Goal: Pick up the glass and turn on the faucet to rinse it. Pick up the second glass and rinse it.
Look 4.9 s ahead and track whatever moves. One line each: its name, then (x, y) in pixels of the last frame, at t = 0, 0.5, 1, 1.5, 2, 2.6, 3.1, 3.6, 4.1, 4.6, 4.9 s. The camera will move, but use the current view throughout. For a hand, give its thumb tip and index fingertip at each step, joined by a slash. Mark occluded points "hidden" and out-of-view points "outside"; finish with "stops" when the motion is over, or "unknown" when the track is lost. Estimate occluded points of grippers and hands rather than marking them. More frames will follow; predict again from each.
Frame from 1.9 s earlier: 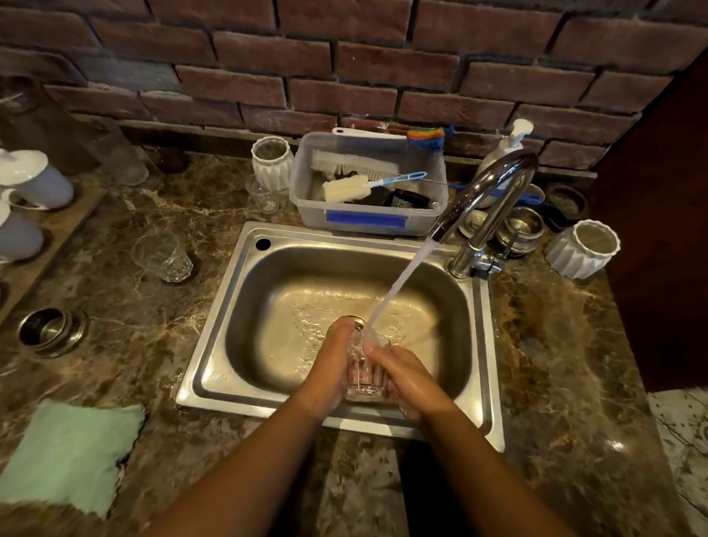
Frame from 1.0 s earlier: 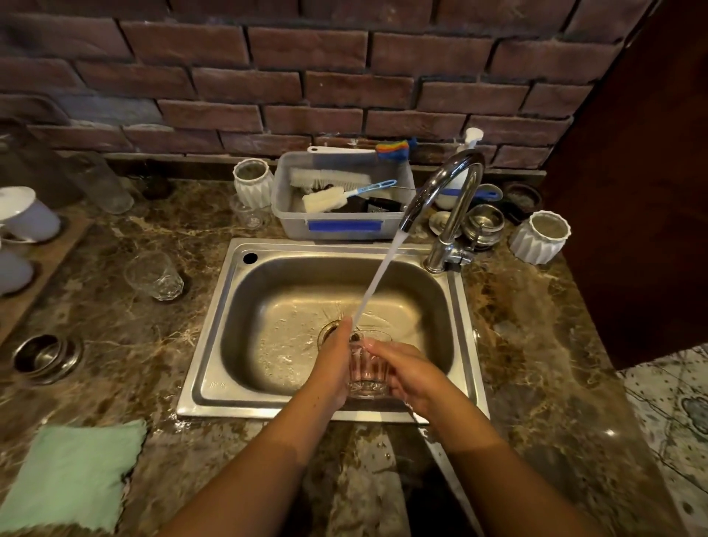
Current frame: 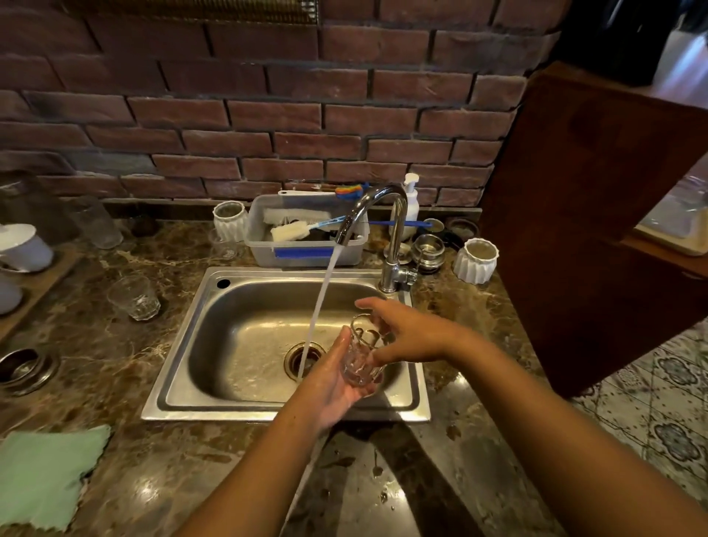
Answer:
clear faceted drinking glass: (364, 353) (394, 351) (437, 326) (450, 304) stops
clear faceted drinking glass: (136, 299) (136, 299) (136, 299) (136, 299) (136, 299) (136, 299) (136, 299) (135, 300) (143, 304) (190, 317) (254, 325)
left hand: (351, 329)/(374, 343) (367, 357)/(362, 354) (367, 417)/(345, 398) (364, 417)/(344, 405) (364, 414)/(344, 404) (241, 426)/(236, 405) (173, 414)/(156, 371) (177, 423)/(166, 382) (176, 415)/(165, 380) (180, 382)/(156, 359) (217, 310)/(238, 318)
right hand: (369, 361)/(355, 298) (401, 364)/(375, 324) (441, 335)/(427, 294) (455, 314)/(439, 276) (449, 316)/(449, 273) (312, 417)/(322, 382) (153, 355)/(156, 326) (115, 311)/(109, 268) (125, 314)/(124, 279) (163, 336)/(166, 269) (227, 343)/(243, 264)

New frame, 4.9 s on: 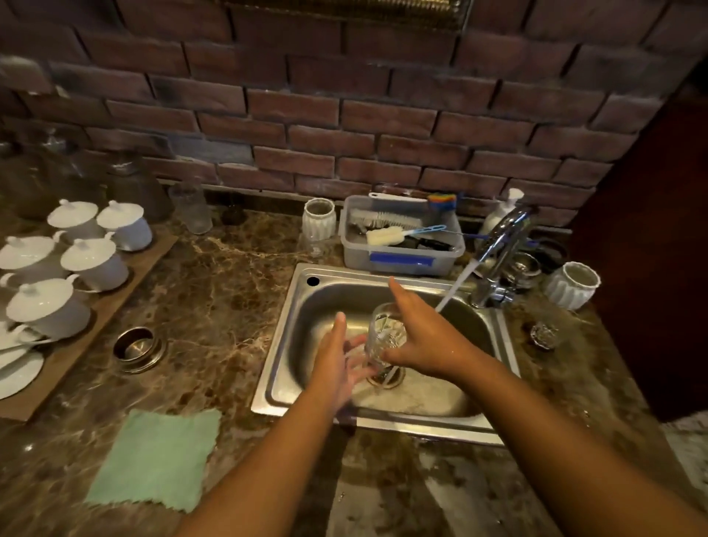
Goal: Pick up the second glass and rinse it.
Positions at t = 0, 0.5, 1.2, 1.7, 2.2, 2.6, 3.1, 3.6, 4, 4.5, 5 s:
clear faceted drinking glass: (387, 334) (438, 340) (427, 332) (420, 323) (421, 327) (419, 332) (421, 323) (424, 324) (422, 317) (425, 320) (428, 321)
left hand: (347, 315)/(355, 323) (424, 321)/(446, 339) (412, 317)/(426, 328) (401, 310)/(414, 318) (405, 310)/(421, 319) (406, 312)/(418, 322) (408, 304)/(419, 310) (416, 299)/(426, 310) (417, 301)/(425, 311) (420, 303)/(427, 318) (418, 297)/(426, 302)
right hand: (375, 353)/(388, 273) (431, 348)/(461, 290) (425, 325)/(438, 306) (419, 327)/(430, 292) (419, 329)/(427, 293) (422, 340)/(413, 329) (421, 320)/(411, 319) (422, 316)/(417, 316) (419, 328)/(408, 326) (419, 329)/(407, 329) (427, 306)/(417, 307)

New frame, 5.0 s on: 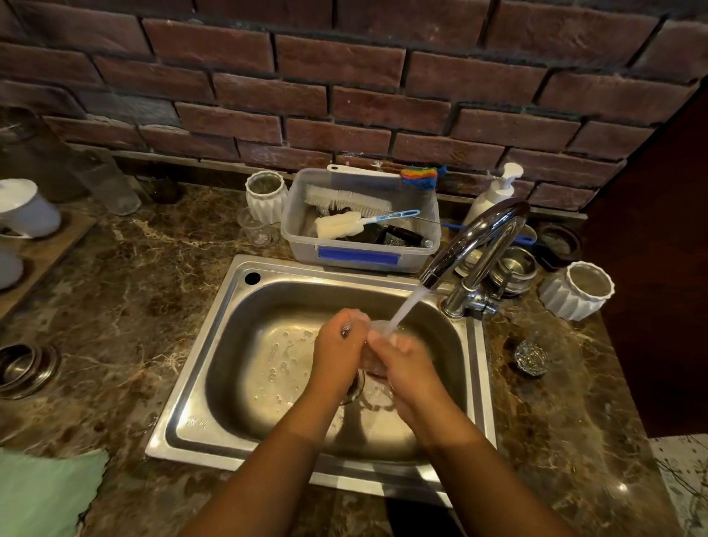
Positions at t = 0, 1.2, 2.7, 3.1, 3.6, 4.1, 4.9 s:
clear faceted drinking glass: (377, 345) (384, 333) (377, 342) (378, 335) (380, 343) (369, 330) (370, 330)
left hand: (362, 317)/(373, 323) (363, 306)/(372, 317) (358, 320)/(370, 332) (371, 321)/(373, 330) (360, 296)/(373, 319) (367, 305)/(376, 331) (384, 318)/(384, 331)
right hand: (369, 333)/(355, 335) (365, 329)/(352, 342) (385, 324)/(365, 337) (375, 326)/(362, 346) (385, 311)/(370, 321) (351, 336)/(348, 348) (345, 350)/(343, 347)

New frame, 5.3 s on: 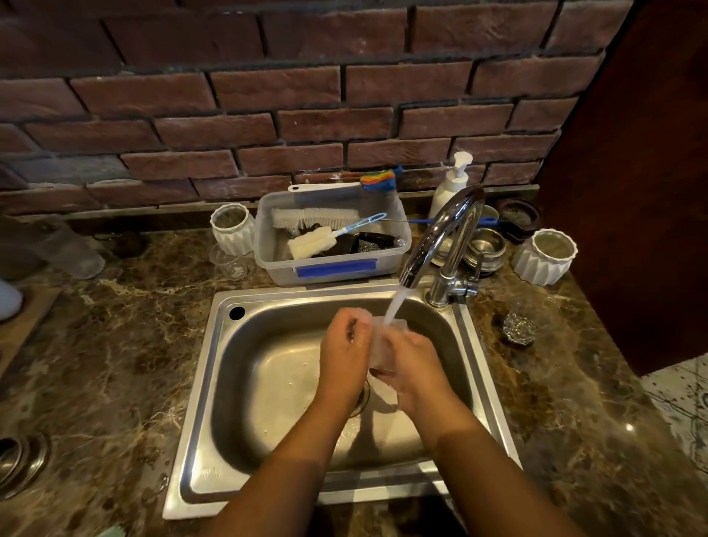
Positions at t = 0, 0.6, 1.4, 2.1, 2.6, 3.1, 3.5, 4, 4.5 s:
clear faceted drinking glass: (383, 343) (382, 330) (367, 336) (362, 340) (367, 334) (362, 333) (368, 375) (396, 395) (416, 408)
left hand: (362, 317)/(372, 316) (366, 312)/(376, 321) (350, 325)/(363, 333) (361, 330)/(367, 340) (354, 317)/(368, 327) (342, 315)/(356, 319) (378, 350)/(373, 367) (386, 374)/(411, 385) (406, 382)/(436, 406)
right hand: (376, 323)/(367, 326) (364, 341)/(357, 353) (353, 344)/(353, 362) (341, 354)/(342, 364) (358, 320)/(352, 337) (359, 327)/(346, 335) (370, 338)/(363, 356) (396, 346)/(388, 367) (399, 350)/(397, 370)

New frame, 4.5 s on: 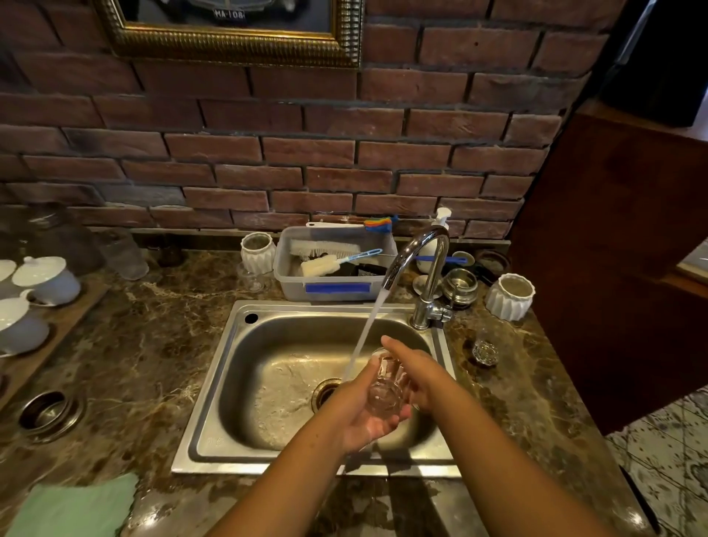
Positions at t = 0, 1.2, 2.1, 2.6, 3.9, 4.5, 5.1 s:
clear faceted drinking glass: (387, 384) (367, 338) (363, 338) (357, 363) (354, 413) (417, 441) (471, 409)
left hand: (380, 358)/(402, 383) (350, 324)/(349, 318) (347, 326)/(342, 320) (341, 329)/(338, 323) (341, 367)/(364, 391) (403, 394)/(421, 415) (426, 453)/(410, 443)
right hand: (378, 339)/(376, 359) (354, 357)/(367, 319) (350, 360)/(361, 323) (351, 358)/(358, 339) (347, 380)/(342, 398) (409, 427)/(418, 417) (477, 424)/(457, 380)

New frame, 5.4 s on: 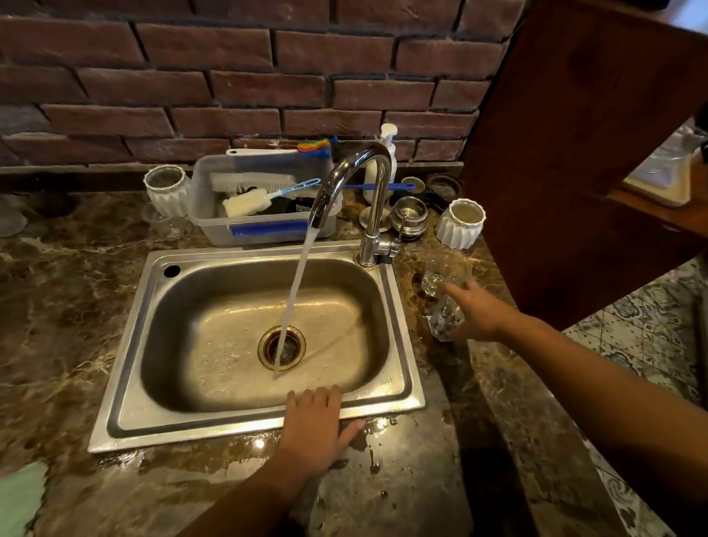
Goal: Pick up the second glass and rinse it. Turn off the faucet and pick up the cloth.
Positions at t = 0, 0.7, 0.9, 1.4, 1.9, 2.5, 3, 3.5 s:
left hand: (360, 416)/(336, 385) (361, 415)/(332, 396) (360, 414)/(332, 393) (360, 417)/(329, 393) (362, 412)/(329, 394) (361, 414)/(328, 400) (324, 422)/(315, 401) (2, 523)/(8, 501)
right hand: (449, 338)/(438, 291) (445, 333)/(439, 285) (429, 288)/(433, 255) (394, 218)/(402, 219) (380, 244)/(400, 229) (385, 242)/(400, 224) (326, 318)/(333, 300) (79, 481)/(75, 465)

